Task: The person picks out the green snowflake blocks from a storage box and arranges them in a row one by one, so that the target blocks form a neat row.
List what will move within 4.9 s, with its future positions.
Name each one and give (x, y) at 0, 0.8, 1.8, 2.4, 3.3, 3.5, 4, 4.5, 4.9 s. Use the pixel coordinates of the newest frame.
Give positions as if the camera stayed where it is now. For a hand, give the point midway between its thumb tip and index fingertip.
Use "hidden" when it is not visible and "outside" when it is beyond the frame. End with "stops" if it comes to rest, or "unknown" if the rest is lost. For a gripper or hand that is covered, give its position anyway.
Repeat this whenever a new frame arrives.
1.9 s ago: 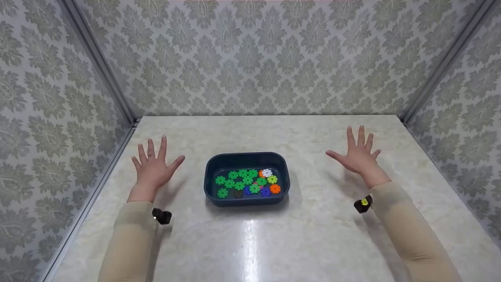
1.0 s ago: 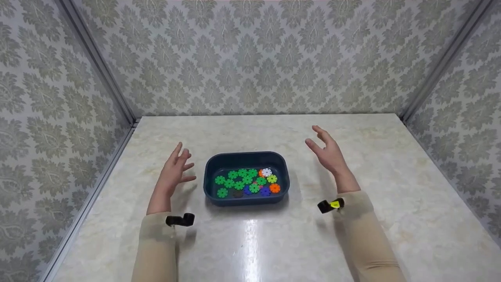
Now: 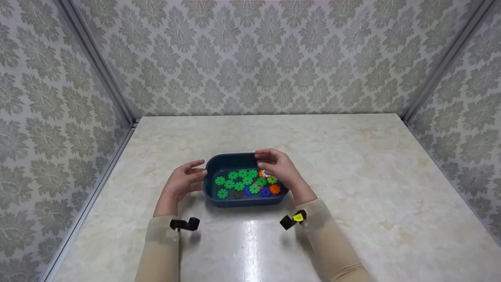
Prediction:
green snowflake block: (254, 189) (254, 189) (253, 191) (258, 180) (293, 158) (293, 160) (292, 165) stops
right hand: (253, 157) (247, 180) (249, 187) (254, 176) (290, 154) (290, 158) (291, 161) stops

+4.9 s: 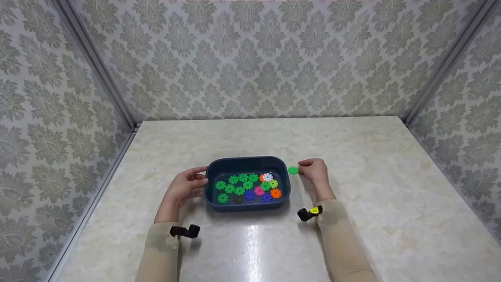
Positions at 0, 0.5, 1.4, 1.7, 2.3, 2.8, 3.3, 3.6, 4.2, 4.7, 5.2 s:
green snowflake block: (265, 186) (265, 186) (265, 186) (265, 186) (265, 186) (265, 186) (262, 188) (263, 187) (275, 169) (288, 160) (299, 163)
right hand: (295, 164) (294, 161) (281, 151) (269, 156) (255, 170) (259, 181) (260, 183) (259, 182) (271, 165) (286, 157) (297, 160)

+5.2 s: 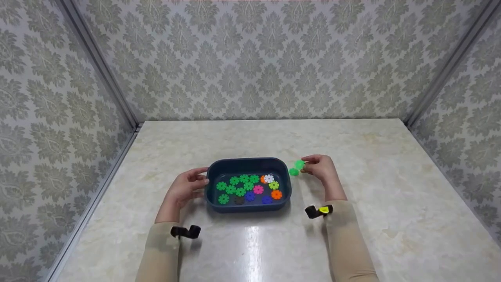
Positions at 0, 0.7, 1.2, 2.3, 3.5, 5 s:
right hand: (298, 161) (302, 168) (302, 167) (293, 155) (233, 180) (237, 190)

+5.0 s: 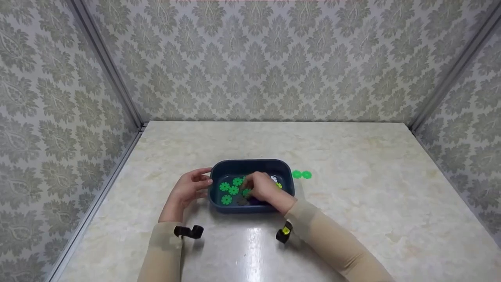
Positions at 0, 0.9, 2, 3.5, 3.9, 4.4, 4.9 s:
green snowflake block: (247, 193) (269, 172) (313, 166) (317, 175) stops
right hand: (240, 191) (267, 168) (311, 162) (316, 170) (315, 165) (303, 154) (280, 156)

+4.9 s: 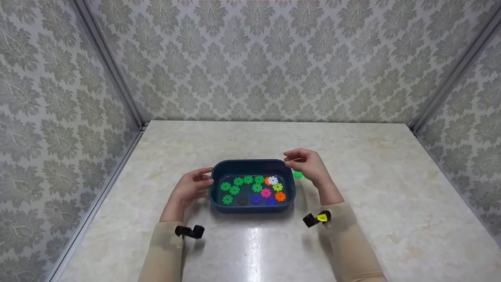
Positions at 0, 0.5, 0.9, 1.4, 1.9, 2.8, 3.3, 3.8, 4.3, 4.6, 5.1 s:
green snowflake block: (227, 200) (227, 200) (227, 200) (227, 200) (229, 199) (255, 179) (291, 166) (315, 161) (327, 167) (327, 173) (327, 176)
right hand: (281, 156) (244, 173) (225, 188) (221, 195) (222, 198) (248, 177) (285, 162) (310, 157) (322, 162) (323, 167) (322, 170)

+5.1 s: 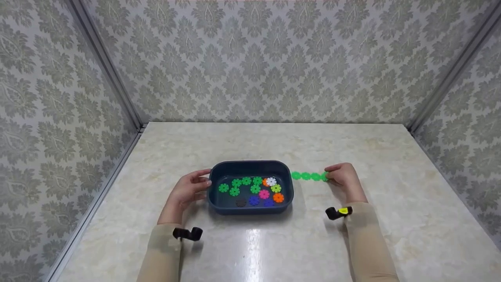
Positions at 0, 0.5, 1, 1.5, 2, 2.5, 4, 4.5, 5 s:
right hand: (321, 171) (323, 168) (324, 165) (316, 156) (304, 152) (285, 156) (248, 186) (250, 188) (253, 186)

